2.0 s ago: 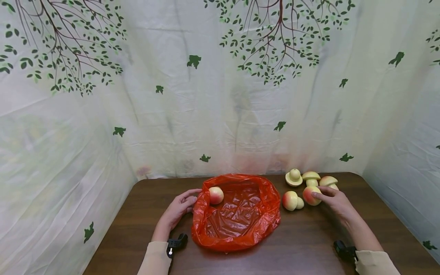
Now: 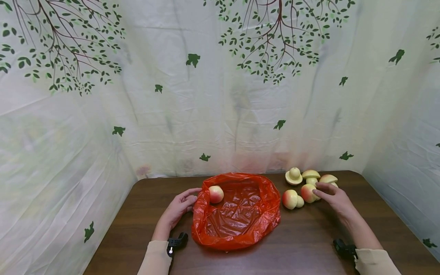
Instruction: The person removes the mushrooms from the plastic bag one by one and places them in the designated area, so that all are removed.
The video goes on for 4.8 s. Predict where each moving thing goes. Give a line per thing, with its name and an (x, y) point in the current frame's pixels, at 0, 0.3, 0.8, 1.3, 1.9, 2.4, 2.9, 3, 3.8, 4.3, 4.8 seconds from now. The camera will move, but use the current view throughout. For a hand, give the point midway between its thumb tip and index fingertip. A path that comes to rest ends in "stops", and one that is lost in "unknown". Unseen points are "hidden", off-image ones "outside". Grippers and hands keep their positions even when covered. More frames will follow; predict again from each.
right hand: (307, 187) (309, 184) (305, 176) (296, 176) (279, 176) (262, 178) (248, 183) (245, 184) (223, 190) (217, 191) (211, 191)

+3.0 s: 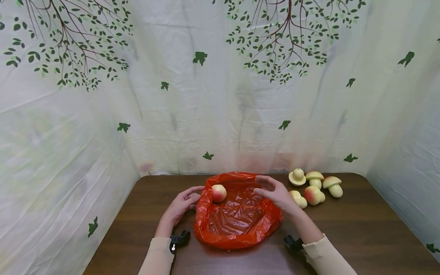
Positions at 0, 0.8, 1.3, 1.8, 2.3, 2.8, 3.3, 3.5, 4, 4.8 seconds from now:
red-and-cream toy mushroom: (219, 193) (219, 193) (219, 193) (219, 192) (218, 192) (217, 192) (217, 193) (218, 194) (222, 194) (230, 191)
right hand: (249, 183) (226, 189) (220, 190) (215, 190) (212, 190) (209, 191) (208, 192) (210, 192) (215, 193) (224, 189)

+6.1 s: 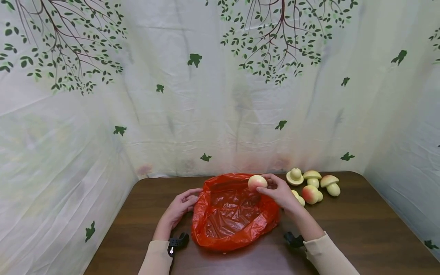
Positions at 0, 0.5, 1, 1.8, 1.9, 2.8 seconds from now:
red-and-cream toy mushroom: (257, 184) (268, 181) (282, 178) (311, 177) (314, 177) (335, 191)
right hand: (251, 183) (262, 179) (276, 176) (305, 175) (309, 176) (330, 189)

